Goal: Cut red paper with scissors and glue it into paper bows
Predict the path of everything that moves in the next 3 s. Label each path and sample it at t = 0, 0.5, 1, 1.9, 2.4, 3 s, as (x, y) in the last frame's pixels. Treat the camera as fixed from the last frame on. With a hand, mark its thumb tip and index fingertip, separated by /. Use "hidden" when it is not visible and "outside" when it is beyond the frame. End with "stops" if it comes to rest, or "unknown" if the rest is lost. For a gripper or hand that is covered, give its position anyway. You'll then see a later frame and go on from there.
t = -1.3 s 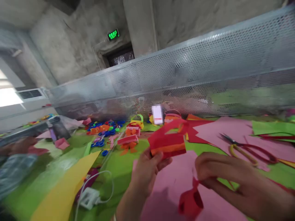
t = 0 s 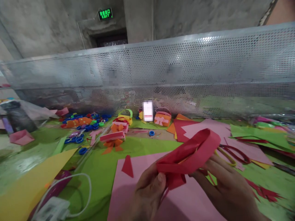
red paper basket with handle: (187, 156) (188, 157) (186, 158) (171, 161) (173, 160) (172, 152)
red paper bow: (175, 180) (175, 181) (180, 181) (171, 181) (172, 181) (169, 171)
left hand: (167, 171)/(172, 156) (168, 176)/(167, 167) (166, 176)/(165, 169) (170, 175)/(164, 163) (172, 176)/(167, 164) (159, 156)/(161, 160)
right hand: (192, 165)/(188, 170) (191, 162)/(191, 172) (188, 162)/(191, 168) (175, 170)/(176, 164) (173, 173)/(172, 163) (177, 161)/(175, 161)

